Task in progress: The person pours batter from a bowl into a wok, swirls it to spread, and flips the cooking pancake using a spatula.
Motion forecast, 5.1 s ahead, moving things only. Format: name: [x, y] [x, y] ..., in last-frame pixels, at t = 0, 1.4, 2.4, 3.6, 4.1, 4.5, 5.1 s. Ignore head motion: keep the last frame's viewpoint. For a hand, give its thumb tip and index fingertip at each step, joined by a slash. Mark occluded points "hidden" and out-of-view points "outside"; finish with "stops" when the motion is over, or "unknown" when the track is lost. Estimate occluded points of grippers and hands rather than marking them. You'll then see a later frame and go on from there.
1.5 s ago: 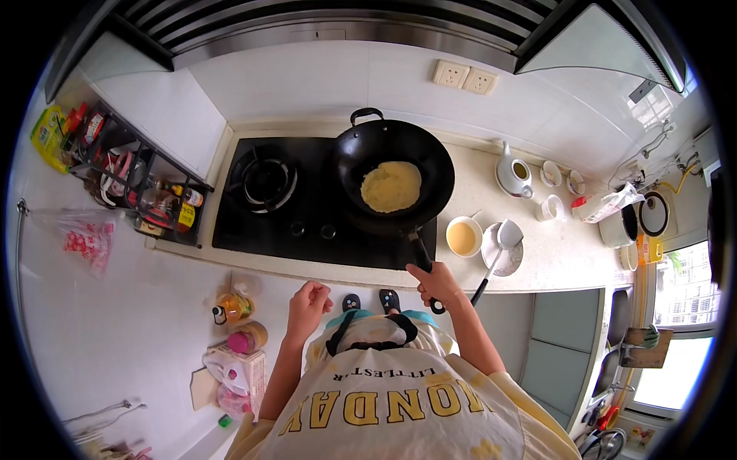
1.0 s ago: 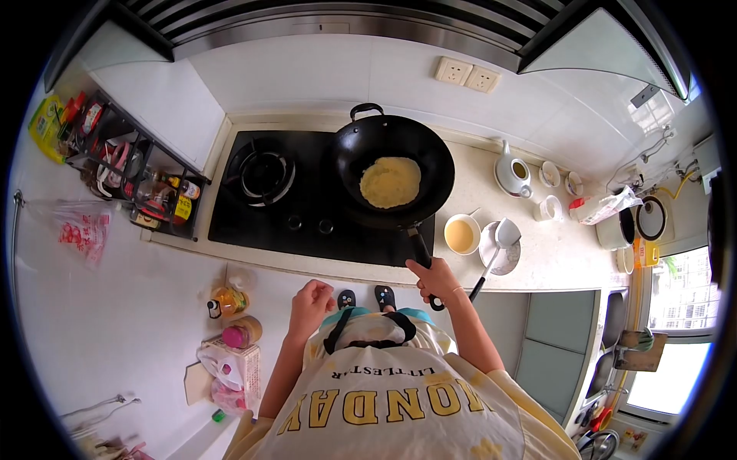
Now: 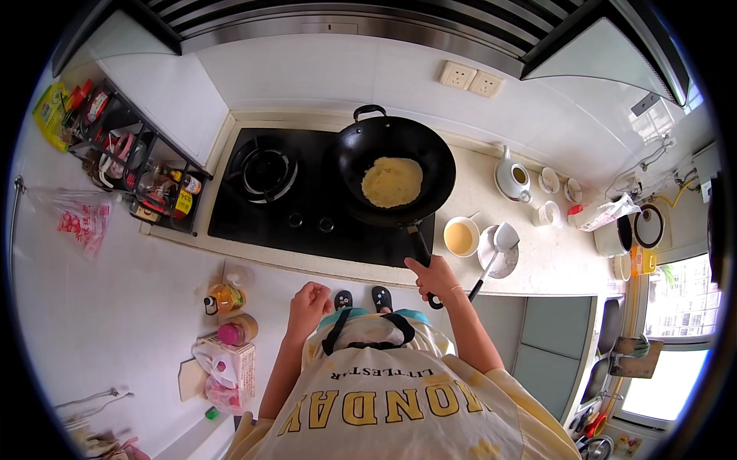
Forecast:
yellow pancake: [391, 182] [400, 173] [399, 173] [399, 174] [401, 174] [377, 184] [380, 174]
right hand: [407, 261]/[418, 275] [415, 271]/[423, 273] [415, 271]/[424, 270] [419, 271]/[423, 269] [421, 269]/[428, 273] [423, 286]/[432, 290] [416, 271]/[421, 272]

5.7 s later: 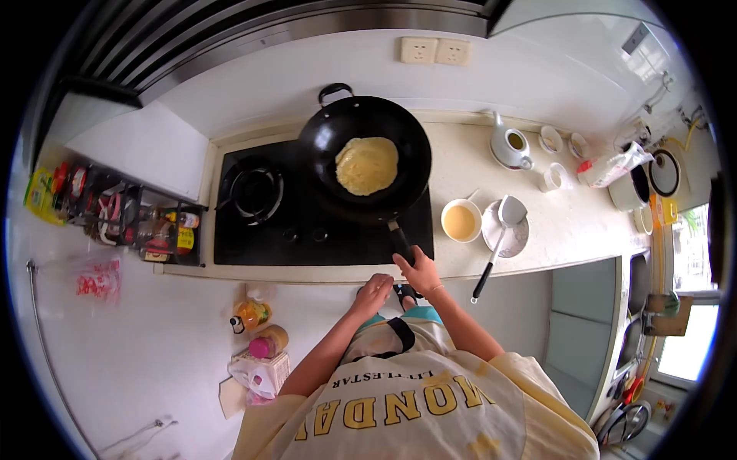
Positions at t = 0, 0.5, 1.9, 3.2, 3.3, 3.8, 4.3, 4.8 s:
black wok: [365, 160] [374, 157] [359, 162] [359, 162] [359, 162] [359, 162] [357, 162] [348, 160]
metal spatula with black handle: [500, 242] [499, 243] [414, 168] [422, 171] [423, 172] [422, 182] [434, 186] [412, 195]
yellow pancake: [367, 166] [366, 166] [366, 166] [366, 166] [366, 166] [366, 166] [363, 165] [349, 162]
left hand: [389, 280]/[390, 281] [419, 278]/[418, 286] [370, 284]/[377, 293] [366, 283]/[373, 293] [369, 284]/[375, 294] [397, 276]/[393, 280] [407, 261]/[402, 275] [383, 261]/[379, 272]
right hand: [398, 256]/[407, 260] [475, 279]/[485, 282] [426, 207]/[432, 201] [431, 211]/[437, 208] [435, 211]/[441, 210] [446, 215]/[459, 216] [458, 203]/[463, 196] [438, 195]/[444, 200]

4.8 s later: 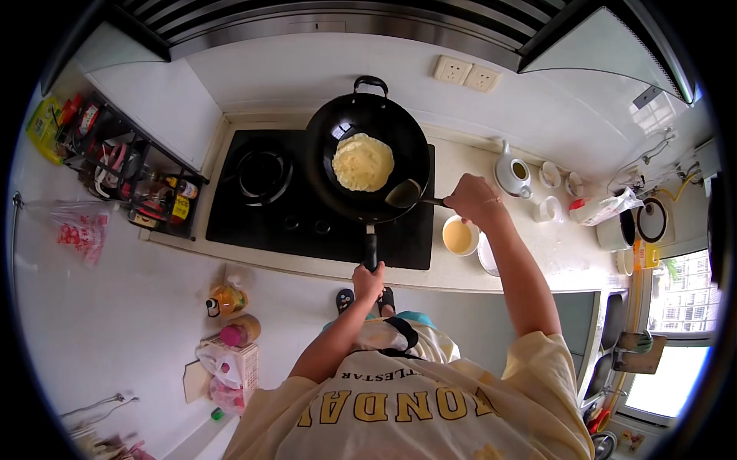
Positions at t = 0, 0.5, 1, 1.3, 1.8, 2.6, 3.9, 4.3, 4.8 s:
metal spatula with black handle: [430, 200] [422, 201] [425, 204] [425, 203] [440, 195] [447, 201] [450, 208] stops
left hand: [383, 261]/[377, 271] [376, 261]/[370, 270] [374, 260]/[368, 269] [373, 260]/[367, 269] [366, 266]/[360, 274] [366, 265]/[358, 277] [353, 265]/[341, 272] [350, 266]/[337, 273] [350, 266]/[333, 271]
right hand: [456, 203]/[460, 209] [445, 206]/[453, 208] [448, 211]/[451, 215] [448, 209]/[455, 213] [462, 231]/[467, 233] [468, 246]/[472, 247] [470, 254]/[473, 256] stops

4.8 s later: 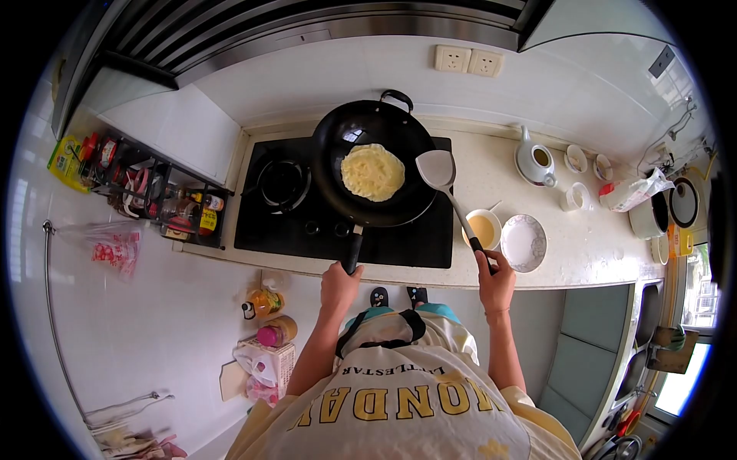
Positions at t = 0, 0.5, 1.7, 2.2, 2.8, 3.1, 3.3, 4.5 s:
metal spatula with black handle: [457, 208] [455, 209] [452, 207] [434, 196] [420, 196] [415, 200] [413, 205] [399, 196]
right hand: [480, 254]/[484, 256] [479, 253]/[484, 255] [480, 237]/[487, 236] [452, 185]/[467, 187] [440, 187]/[456, 187] [439, 195]/[456, 194] [440, 200]/[457, 198] [412, 219]/[425, 229]

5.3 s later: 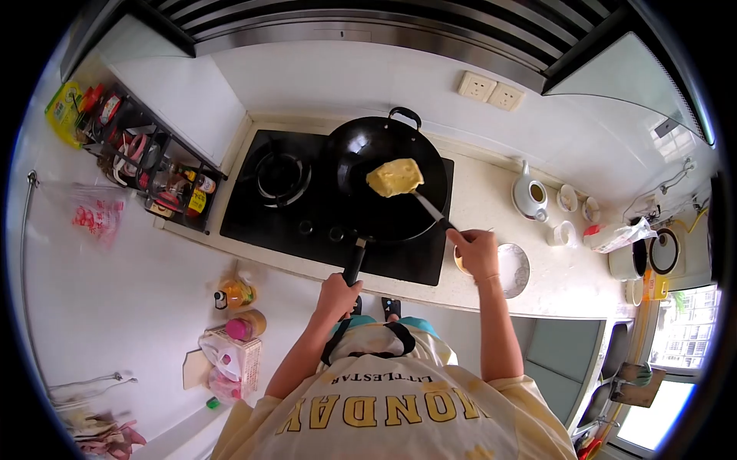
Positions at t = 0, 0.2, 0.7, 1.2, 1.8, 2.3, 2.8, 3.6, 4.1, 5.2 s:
black wok: [383, 179] [386, 179] [382, 180] [384, 182] [386, 181] [411, 179] [406, 178] stops
metal spatula with black handle: [426, 205] [442, 189] [427, 225] [417, 229] [446, 213] [475, 205] [483, 213] [517, 249] [505, 231] [497, 235]
yellow pancake: [395, 177] [412, 153] [374, 192] [375, 191] [384, 196] [412, 192] stops
left hand: [362, 282]/[350, 293] [368, 283]/[356, 295] [370, 286]/[360, 295] [370, 286]/[359, 293] [367, 287]/[357, 296] [381, 286]/[371, 292] [362, 262]/[354, 279] [364, 273]/[359, 293] [366, 275]/[353, 295] [368, 276]/[354, 297]
right hand: [451, 233]/[456, 244] [461, 224]/[472, 224] [449, 281]/[455, 260] [457, 284]/[447, 257] [487, 257]/[486, 236] [482, 265]/[483, 258] [487, 273]/[475, 276] [504, 293]/[486, 300] [500, 287]/[478, 295] [490, 287]/[476, 300]

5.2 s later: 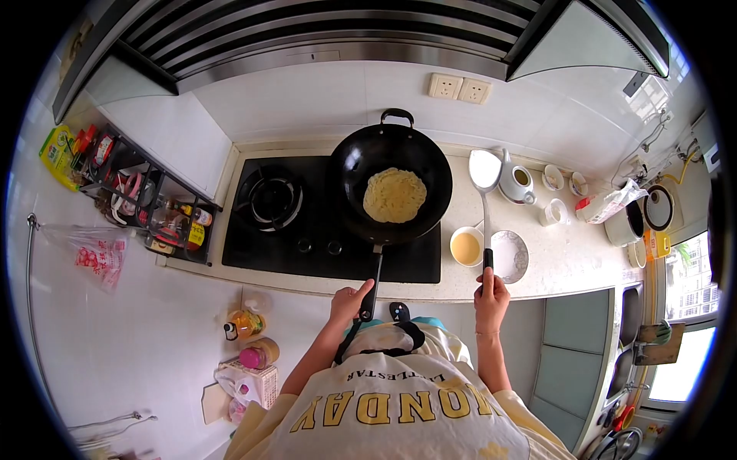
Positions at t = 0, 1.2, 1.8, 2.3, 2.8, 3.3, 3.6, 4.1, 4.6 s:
metal spatula with black handle: [486, 219] [474, 223] [462, 228] [455, 231] [453, 235] [453, 235] [454, 232] [431, 228] [413, 212]
left hand: [371, 280]/[360, 303] [371, 281]/[361, 306] [371, 281]/[362, 305] [371, 282]/[362, 304] [371, 283]/[361, 303] [371, 283]/[360, 304] [371, 284]/[360, 303] [372, 282]/[367, 287] [373, 284]/[372, 290]
right hand: [489, 269]/[478, 284] [479, 274]/[470, 289] [472, 277]/[466, 290] [467, 281]/[462, 294] [463, 282]/[461, 296] [463, 282]/[461, 295] [466, 278]/[461, 292] [452, 259]/[455, 275] [429, 230]/[436, 245]

